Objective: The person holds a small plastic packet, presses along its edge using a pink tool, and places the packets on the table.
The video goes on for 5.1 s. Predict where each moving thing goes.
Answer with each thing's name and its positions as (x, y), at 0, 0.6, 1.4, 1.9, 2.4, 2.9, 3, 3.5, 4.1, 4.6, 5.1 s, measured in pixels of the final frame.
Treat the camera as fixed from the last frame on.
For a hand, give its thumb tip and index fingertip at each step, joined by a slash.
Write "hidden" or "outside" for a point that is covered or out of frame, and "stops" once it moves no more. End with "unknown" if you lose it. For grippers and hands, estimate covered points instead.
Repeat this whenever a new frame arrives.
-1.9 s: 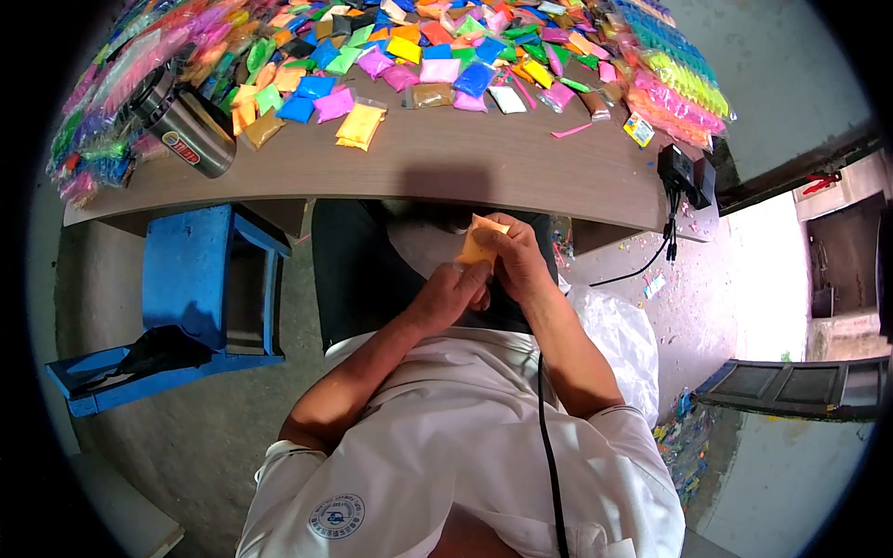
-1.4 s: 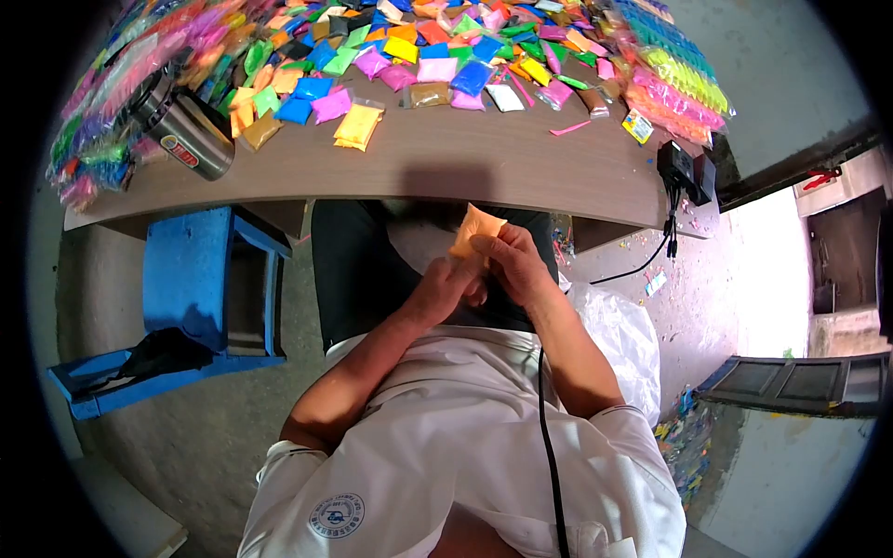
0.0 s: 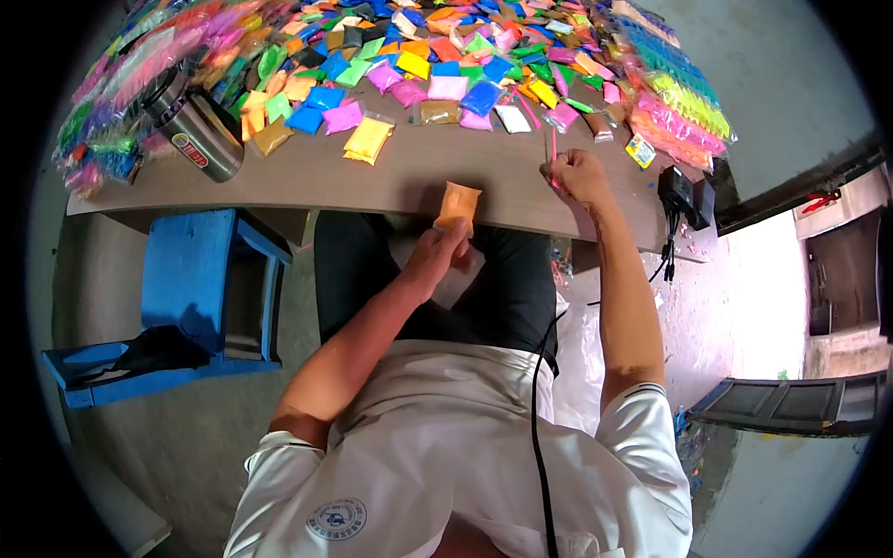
thin pink plastic tool: (554, 158) (517, 180) (501, 199) (489, 186) (487, 190) (490, 190) (490, 189) (492, 185) (500, 198) (506, 191) (514, 181)
left hand: (462, 219)/(463, 245) (468, 219)/(471, 242) (468, 216)/(466, 246) (466, 218)/(464, 248) (467, 220)/(465, 248) (451, 210)/(451, 245) (453, 212)/(450, 246) (452, 213)/(449, 248) (448, 213)/(444, 248) stops
right hand: (554, 169)/(561, 172) (505, 183)/(500, 184) (477, 198)/(472, 193) (473, 195)/(470, 201) (475, 197)/(473, 198) (474, 201)/(472, 200) (474, 203)/(472, 204) (473, 199)/(475, 202) (481, 211)/(479, 205) (486, 201)/(484, 202) (489, 191)/(486, 191)

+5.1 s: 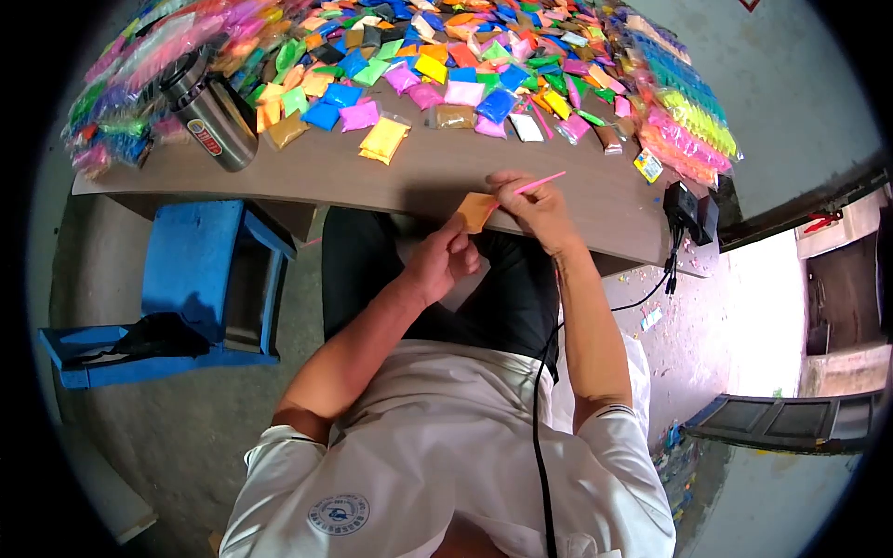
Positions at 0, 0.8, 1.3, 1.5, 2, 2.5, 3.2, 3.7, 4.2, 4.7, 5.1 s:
small orange plastic packet: (476, 211) (471, 207) (475, 211) (481, 213) (479, 201) (480, 195) (474, 192) (472, 194) (470, 196) stops
thin pink plastic tool: (527, 188) (505, 200) (537, 180) (510, 219) (500, 171) (536, 159) (508, 180) (502, 172) (499, 172) (503, 184) (493, 176)
left hand: (456, 212)/(451, 248) (450, 209)/(442, 244) (445, 203)/(441, 243) (451, 207)/(443, 246) (445, 205)/(447, 246) (473, 209)/(467, 244) (468, 210)/(464, 239) (474, 208)/(473, 232) (485, 209)/(478, 246) (496, 235)/(493, 222) (474, 204)/(481, 231)
right hand: (502, 197)/(499, 197) (484, 211)/(480, 206) (514, 192)/(503, 184) (494, 227)/(489, 215) (489, 195)/(485, 195) (516, 165)/(511, 172) (490, 185)/(487, 189) (484, 177)/(482, 183) (479, 185)/(480, 192) (492, 189)/(493, 190) (479, 183)/(481, 188)

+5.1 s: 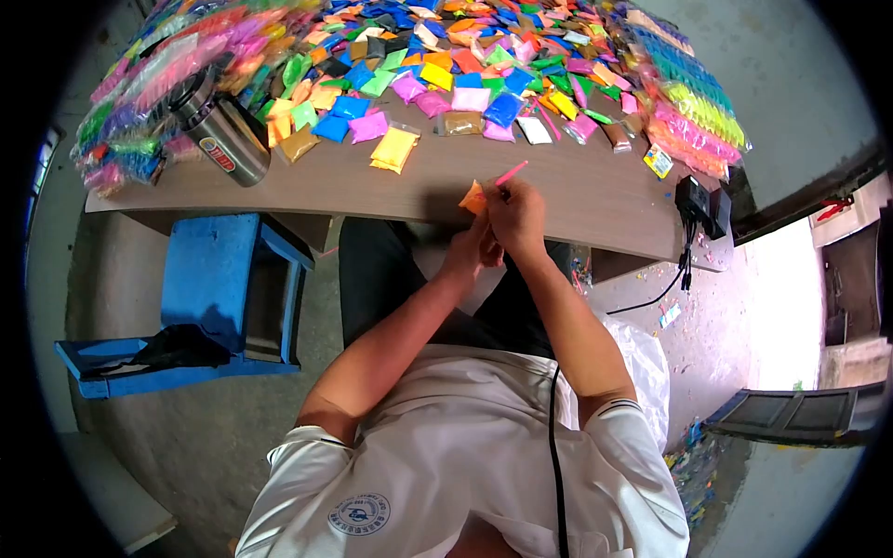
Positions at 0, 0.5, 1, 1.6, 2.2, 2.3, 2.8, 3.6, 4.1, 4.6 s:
thin pink plastic tool: (502, 180) (508, 177) (517, 187) (517, 195) (522, 199) (517, 196) (509, 203) (502, 214) (499, 204) (518, 201)
left hand: (485, 208)/(494, 235) (486, 209)/(487, 249) (490, 212)/(487, 246) (478, 212)/(478, 244) (479, 206)/(479, 238) (481, 207)/(480, 239) (480, 210)/(481, 238) (481, 214)/(479, 252) (479, 212)/(476, 249) (475, 213)/(473, 255)
right hand: (489, 188)/(492, 193) (489, 196)/(490, 198) (498, 191)/(500, 190) (503, 205)/(500, 201) (510, 203)/(504, 197) (507, 197)/(503, 193) (495, 206)/(490, 203) (490, 210)/(484, 202) (488, 200)/(486, 197) (502, 201)/(504, 200)

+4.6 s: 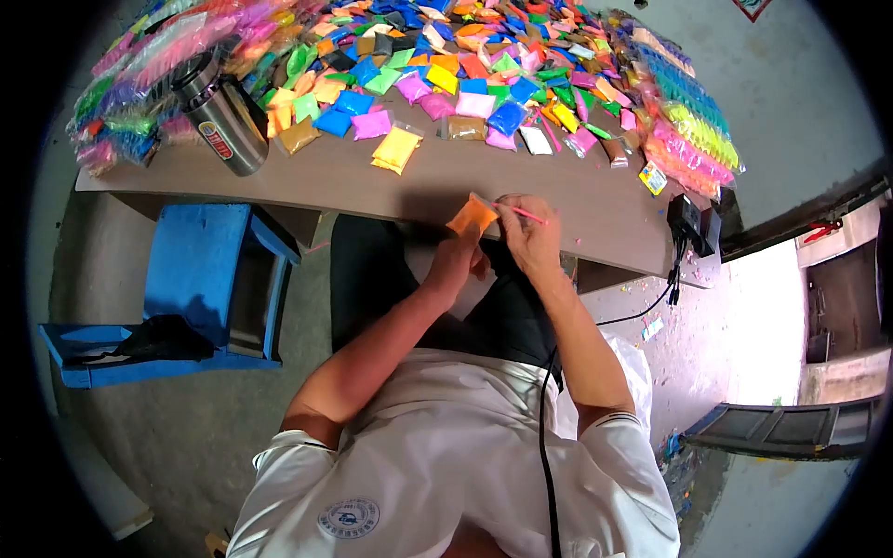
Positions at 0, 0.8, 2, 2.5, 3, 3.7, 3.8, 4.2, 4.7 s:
thin pink plastic tool: (519, 211) (512, 216) (507, 222) (503, 221) (497, 207) (501, 205) (493, 209) (491, 210) (486, 204)
right hand: (503, 209)/(505, 208) (501, 208)/(501, 207) (499, 211)/(500, 211) (492, 214)/(491, 211) (481, 200)/(483, 197) (484, 203)/(488, 203) (483, 205)/(486, 204) (482, 206)/(484, 202) (473, 204)/(475, 200)

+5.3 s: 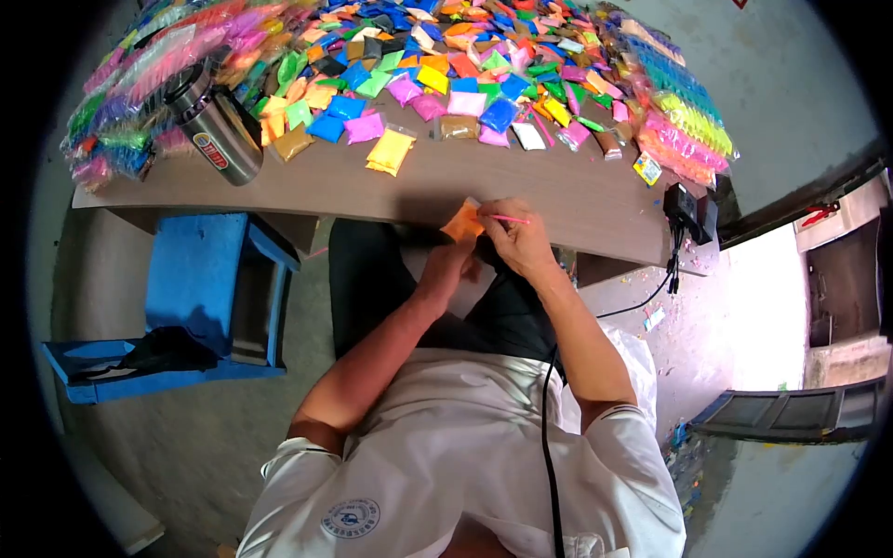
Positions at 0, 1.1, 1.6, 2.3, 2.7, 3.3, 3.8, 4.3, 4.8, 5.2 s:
thin pink plastic tool: (501, 218) (518, 211) (506, 223) (488, 207) (491, 197) (536, 189) (506, 207) (499, 209) (484, 207) (503, 193)
left hand: (469, 229)/(466, 264) (473, 221)/(476, 244) (472, 224)/(476, 246) (470, 222)/(476, 246) (471, 222)/(473, 251) (466, 230)/(471, 255) (464, 234)/(464, 268) stops
right hand: (488, 219)/(485, 214) (502, 212)/(505, 207) (498, 218)/(498, 213) (479, 204)/(478, 199) (478, 205)/(479, 200) (515, 188)/(515, 193) (494, 210)/(494, 209) (483, 211)/(486, 208) (477, 216)/(477, 211) (495, 199)/(501, 198)

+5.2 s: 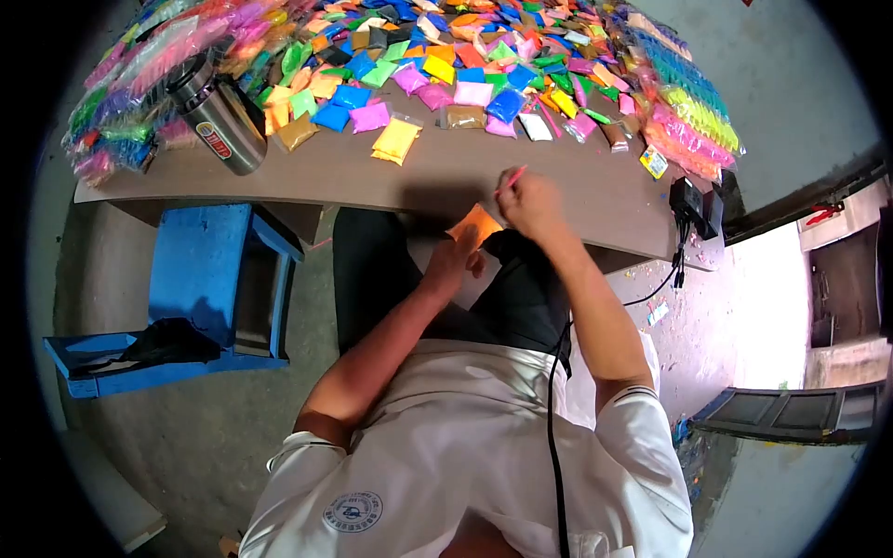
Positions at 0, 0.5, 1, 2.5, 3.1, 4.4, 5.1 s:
small orange plastic packet: (474, 227) (490, 235) (512, 249) (507, 260) (491, 260) (485, 186) (428, 143)
thin pink plastic tool: (509, 183) (593, 180) stops
left hand: (475, 228)/(472, 257) (488, 235)/(492, 261) (511, 259)/(511, 277) (510, 268)/(501, 289) (480, 251)/(486, 279) (432, 246)/(428, 275) (451, 243)/(444, 271)
right hand: (502, 189)/(508, 188) (564, 208)/(570, 217) (526, 251)/(522, 258) (515, 260)/(512, 259) (498, 267)/(495, 258) (483, 175)/(481, 189) (433, 166)/(430, 137)

